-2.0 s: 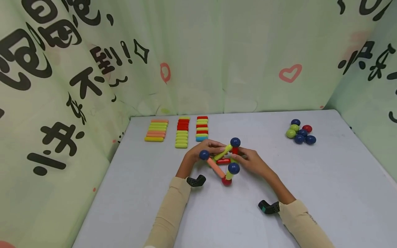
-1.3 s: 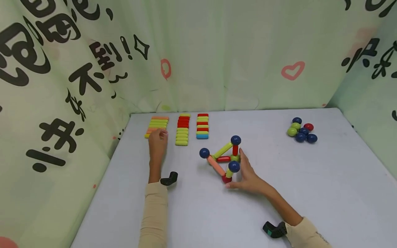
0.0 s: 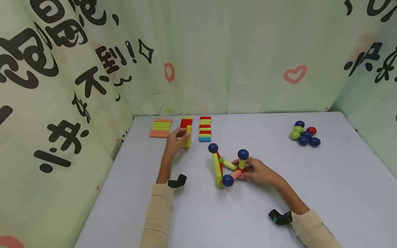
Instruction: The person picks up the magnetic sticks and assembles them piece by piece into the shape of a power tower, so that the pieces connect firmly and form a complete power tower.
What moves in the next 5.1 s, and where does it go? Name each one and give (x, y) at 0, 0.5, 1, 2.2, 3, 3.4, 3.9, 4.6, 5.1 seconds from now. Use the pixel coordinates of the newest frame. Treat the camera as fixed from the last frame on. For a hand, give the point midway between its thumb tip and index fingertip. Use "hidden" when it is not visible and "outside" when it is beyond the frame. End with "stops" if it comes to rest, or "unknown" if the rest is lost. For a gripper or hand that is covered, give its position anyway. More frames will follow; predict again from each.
long yellow magnetic stick: (188, 136) (218, 149) (225, 153) (230, 158) (230, 157) (230, 157) (230, 158) stops
short lime magnetic stick: (184, 147) (184, 147) (184, 147) (184, 146) (213, 142) (223, 142) (229, 151) stops
left hand: (195, 133) (223, 143) (231, 148) (192, 146) (218, 142) (228, 141) (236, 151) (208, 139) (193, 144)
right hand: (240, 169) (241, 165) (242, 159) (243, 169) (244, 165) (248, 154) (245, 152) (243, 166) (241, 172)

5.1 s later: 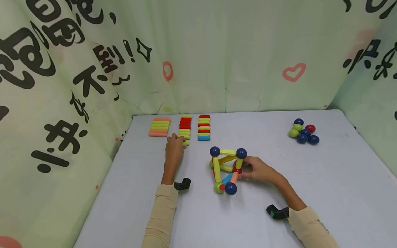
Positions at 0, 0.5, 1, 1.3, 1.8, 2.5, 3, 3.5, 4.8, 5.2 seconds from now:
magnetic stick and ball tower: (227, 169) (235, 157) (235, 153) (234, 152) (234, 152) (234, 151) (234, 151) (230, 150) stops
long yellow magnetic stick: (228, 159) (237, 151) (239, 149) (239, 149) (239, 149) (239, 149) (239, 148) (235, 148) hidden hidden
short lime magnetic stick: (228, 152) (238, 144) (241, 142) (241, 142) (242, 142) (242, 141) (242, 142) (238, 142) (235, 141) (235, 141)
short lime magnetic stick: (184, 143) (208, 140) (221, 153) (224, 149) (226, 143) (226, 142) (226, 142) (223, 141) stops
short lime magnetic stick: (185, 137) (185, 137) (185, 137) (185, 137) (185, 137) (186, 139) (186, 139) (213, 137) (229, 150) (229, 151)
left hand: (192, 143) (214, 139) (226, 150) (230, 145) (231, 140) (201, 135) (193, 140) (218, 135) (232, 150) (212, 136)
right hand: (240, 170) (246, 165) (246, 164) (244, 163) (245, 163) (244, 162) (244, 163) (241, 163) (245, 151) (244, 157)

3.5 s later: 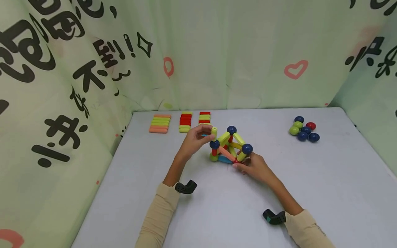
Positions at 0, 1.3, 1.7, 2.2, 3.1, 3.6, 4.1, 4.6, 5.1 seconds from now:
short lime magnetic stick: (214, 134) (230, 147) stops
short blue magnetic stick: (204, 135) (204, 135) (204, 135) (205, 137) (228, 119) stops
short lime magnetic stick: (204, 131) (204, 131) (204, 131) (204, 131) hidden hidden (206, 133) (207, 133) (217, 135)
left hand: (218, 132) (233, 147) (213, 133) (210, 138) (233, 118) (227, 120) (210, 134) (213, 133) (222, 134)
right hand: (241, 160) (246, 148) (244, 154) (241, 159) stops

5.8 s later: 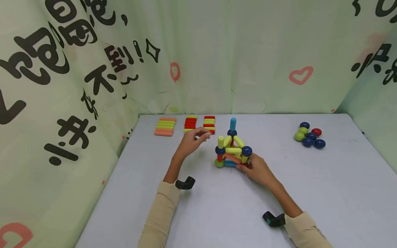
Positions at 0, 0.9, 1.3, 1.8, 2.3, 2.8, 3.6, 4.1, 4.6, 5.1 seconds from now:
short lime magnetic stick: (227, 141) (232, 140) (231, 138) (231, 138) (231, 138) (231, 138) (234, 138) stops
short lime magnetic stick: (233, 150) (237, 150) (229, 147) (228, 147) (227, 147) (226, 147) (228, 145) (228, 145) (228, 145) (232, 149)
short blue magnetic stick: (233, 124) (241, 124) (245, 126) (245, 128) (245, 128) (245, 128) (251, 129) stops
short lime magnetic stick: (221, 142) (225, 140) (220, 132) (219, 131) (218, 130) (218, 130) (223, 128) (224, 128) (223, 128) (224, 133)
short lime magnetic stick: hidden (198, 134) (212, 124) (238, 147) (237, 147) (237, 148) (236, 147) (236, 147) (235, 148) (243, 151)
dark blue magnetic ball: (319, 144) (319, 144) (319, 144) (319, 144) (319, 144) (319, 142) (325, 137) (264, 117) (251, 121) (251, 121)
left hand: (214, 134) (205, 132) (220, 123) (242, 145) (235, 146) (217, 134) (228, 133) (229, 134) (230, 137) (231, 142)
right hand: (244, 161) (246, 161) (242, 156) (239, 156) (251, 154) (319, 135) (325, 133) (269, 117) (256, 120) (287, 123)

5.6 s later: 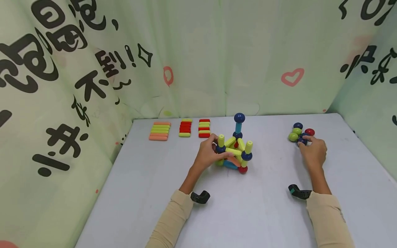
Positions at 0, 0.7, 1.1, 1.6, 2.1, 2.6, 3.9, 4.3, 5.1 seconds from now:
short lime magnetic stick: (241, 144) (239, 140) (239, 140) (238, 139) (237, 140) (237, 142) (238, 137) (234, 136) (234, 136)
short lime magnetic stick: (233, 152) (235, 149) (234, 148) (235, 148) (235, 150) (236, 151) (245, 145) stops
short blue magnetic stick: (238, 128) (232, 125) (231, 125) (232, 125) (230, 126) (227, 128) stops
short lime magnetic stick: (221, 141) (222, 141) (222, 141) (222, 141) (223, 144) (225, 146) (238, 147) stops
short lime magnetic stick: (249, 147) (249, 140) (249, 140) (249, 140) (249, 141) (250, 142) (252, 131) stops
dark blue magnetic ball: (239, 118) (232, 116) (232, 116) (232, 115) (230, 117) (228, 119) stops
dark blue magnetic ball: (302, 142) (288, 130) (262, 127) (253, 130) (251, 132) (252, 132) (254, 121) stops
lime green magnetic ball: (293, 137) (293, 137) (293, 137) (293, 137) (293, 136) (293, 136) (266, 129) (243, 137) (243, 138)
left hand: (230, 147) (232, 148) (231, 148) (229, 148) (226, 148) (224, 143) (238, 146) (237, 145) (175, 138)
right hand: (305, 138) (290, 128) (266, 127) (257, 130) (268, 127) (292, 132) (269, 128) (247, 136) (271, 135)

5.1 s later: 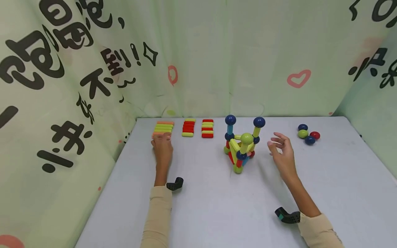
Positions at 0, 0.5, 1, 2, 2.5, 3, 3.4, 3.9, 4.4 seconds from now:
short lime magnetic stick: (234, 145) (234, 145) (235, 145) (236, 146) (236, 146) (236, 146) (236, 146) (239, 151) (243, 155)
short blue magnetic stick: (230, 130) (230, 130) (229, 129) (229, 131) (229, 132) (229, 133) (229, 133) (230, 139) (232, 152)
short lime magnetic stick: (244, 149) (244, 149) (243, 149) (247, 149) (247, 149) (247, 149) (247, 149) (254, 151) (258, 147)
dark blue magnetic ball: (230, 120) (230, 120) (230, 120) (229, 122) (230, 123) (230, 125) (230, 124) (231, 131) (235, 143)
dark blue magnetic ball: (259, 123) (259, 123) (259, 122) (257, 121) (258, 121) (258, 122) (258, 121) (254, 120) (240, 121)
lime green magnetic ball: (247, 139) (247, 139) (246, 139) (249, 140) (250, 140) (250, 140) (250, 139) (258, 140) (261, 136)
long salmon magnetic stick: (161, 136) (160, 142) (193, 132) (241, 124) (243, 128) (243, 129) (243, 129) (242, 132) (238, 131)
left hand: (178, 138) (170, 141) (199, 125) (246, 121) (249, 126) (239, 121) (193, 126) (168, 135) (176, 131)
right hand: (275, 137) (255, 154) (248, 152) (247, 152) (248, 153) (247, 153) (246, 152) (248, 158) (250, 162)

